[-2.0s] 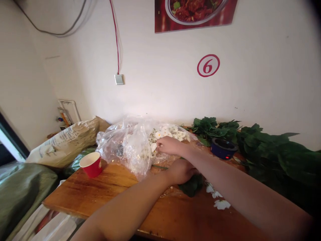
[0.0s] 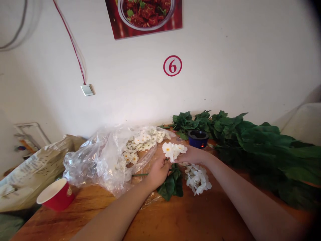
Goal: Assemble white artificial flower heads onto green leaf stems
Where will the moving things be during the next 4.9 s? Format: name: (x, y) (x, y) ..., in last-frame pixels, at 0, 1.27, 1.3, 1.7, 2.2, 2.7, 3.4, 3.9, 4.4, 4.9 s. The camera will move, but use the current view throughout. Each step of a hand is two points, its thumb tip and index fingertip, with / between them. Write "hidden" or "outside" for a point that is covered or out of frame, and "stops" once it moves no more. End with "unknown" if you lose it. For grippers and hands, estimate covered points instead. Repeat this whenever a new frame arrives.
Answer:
white artificial flower sprig: (173, 151) (170, 151) (170, 151) (164, 158) (166, 159) (165, 161) (165, 161) (167, 161) (167, 163) (191, 133)
left hand: (174, 160)/(173, 161) (176, 161)/(172, 168) (176, 161)/(172, 169) (178, 166)/(177, 161) (173, 162)/(173, 164) (174, 163)/(176, 162) (174, 165)/(175, 164) (175, 164)/(176, 153) (174, 169)/(176, 167) (178, 166)/(174, 168)
right hand: (174, 164)/(168, 155) (171, 154)/(168, 151) (171, 153)/(169, 152) (167, 157)/(170, 161) (169, 157)/(166, 150) (171, 160)/(170, 162) (166, 166)/(168, 166) (168, 163)/(166, 151) (168, 162)/(169, 164) (190, 132)/(195, 132)

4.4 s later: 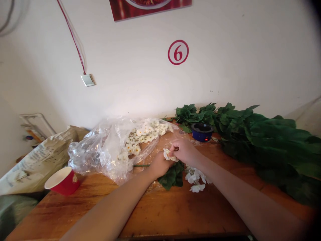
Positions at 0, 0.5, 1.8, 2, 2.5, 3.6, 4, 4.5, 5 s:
green leaf stem with white blossoms: (174, 173) (174, 171) (174, 171) (174, 171) (174, 171) (174, 171) (171, 165) stops
white artificial flower sprig: (169, 155) (195, 125) (204, 125) (204, 125) (204, 124) (210, 125) (188, 129) (190, 132) (189, 132)
left hand: (176, 160)/(178, 159) (180, 158)/(176, 160) (179, 158)/(176, 164) (179, 158)/(176, 164) (179, 158)/(176, 164) (179, 164)/(176, 165) (176, 155)/(172, 157) (173, 150)/(170, 153) (174, 151)/(170, 153)
right hand: (170, 154)/(171, 156) (195, 124)/(199, 125) (207, 124)/(206, 125) (207, 124)/(207, 125) (207, 123)/(207, 125) (212, 123)/(214, 122) (192, 130)/(195, 129) (193, 130)/(197, 131) (193, 130)/(197, 131)

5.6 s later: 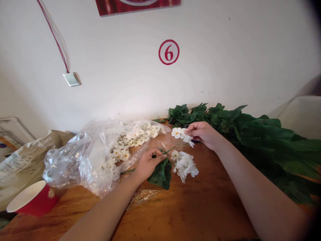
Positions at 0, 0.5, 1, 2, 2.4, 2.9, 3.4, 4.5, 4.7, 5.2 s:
white artificial flower sprig: (182, 135) (182, 135) (181, 135) (181, 147) (182, 150) (183, 149) (183, 149) (177, 143) (179, 146) (176, 146)
left hand: (166, 155)/(162, 159) (166, 155)/(162, 159) (166, 155)/(162, 159) (168, 159)/(164, 163) (167, 160)/(163, 165) (167, 161)/(163, 165) (167, 162)/(163, 166) (167, 163)/(163, 164) (163, 163)/(163, 163) (164, 160)/(164, 162)
right hand: (184, 133)/(189, 134) (184, 132)/(190, 133) (183, 133)/(188, 133) (182, 154)/(184, 153) (180, 156)/(182, 157) (178, 156)/(178, 155) (178, 156)/(176, 154) (177, 147)/(173, 140) (178, 149)/(171, 146) (174, 154)/(174, 157)

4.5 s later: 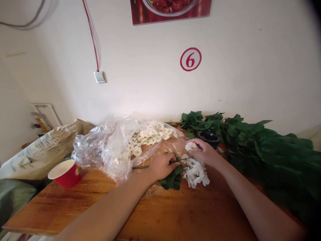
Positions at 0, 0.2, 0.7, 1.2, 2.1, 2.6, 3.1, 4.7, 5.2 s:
green leaf stem with white blossoms: (173, 173) (174, 171) (174, 171) (174, 170) (175, 172) (177, 171) (179, 171) hidden (174, 176)
red paper cup: (65, 174) (65, 174) (65, 174) (65, 174) (65, 174) (65, 174) (69, 177) (67, 187) (67, 187)
left hand: (179, 163)/(175, 164) (175, 163)/(175, 162) (177, 160)/(177, 162) (177, 156)/(175, 159) (179, 165)/(176, 166) unknown
right hand: (191, 150)/(187, 142) (192, 152)/(185, 148) (187, 156)/(187, 159) (182, 154)/(183, 158) (186, 154)/(187, 161) (151, 169)/(152, 169) (77, 178)/(69, 181) (144, 139)/(144, 141) (150, 129)/(152, 129)

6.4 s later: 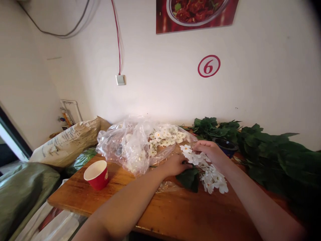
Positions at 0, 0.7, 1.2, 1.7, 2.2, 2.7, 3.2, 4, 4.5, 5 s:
white artificial flower sprig: (194, 156) (197, 143) (194, 150) (190, 155) (186, 151) (189, 155) (189, 161) (183, 157) stops
left hand: (192, 167)/(192, 163) (193, 163)/(191, 160) (192, 161)/(195, 156) (190, 161)/(195, 161) (191, 157)/(194, 151) (195, 161)/(197, 151) (189, 166)/(191, 161) (192, 160)/(194, 155) (189, 159)/(193, 155) (189, 159)/(190, 159)
right hand: (193, 147)/(193, 151) (202, 145)/(197, 139) (195, 150)/(191, 146) (195, 156)/(191, 151) (189, 163)/(186, 147) (189, 164)/(185, 150) (189, 169)/(180, 148) (186, 156)/(185, 157) (186, 159)/(184, 157) (188, 157)/(182, 158)

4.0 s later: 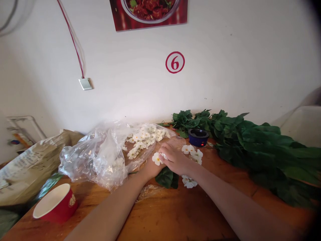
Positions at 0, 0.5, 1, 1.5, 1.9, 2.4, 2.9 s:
white artificial flower sprig: (159, 158) (158, 158) (157, 158) (156, 157) (156, 157) (190, 129) (199, 129)
left hand: (169, 158)/(171, 152) (167, 158)/(170, 153) (167, 158)/(169, 157) (164, 158)/(167, 156) (164, 158)/(165, 160) (174, 162)/(169, 159) (174, 162)/(169, 164)
right hand: (161, 156)/(161, 158) (162, 159)/(161, 157) (165, 156)/(159, 159) (156, 160)/(158, 161) (163, 157)/(161, 165) (189, 128)/(189, 129) (201, 129)/(200, 130)

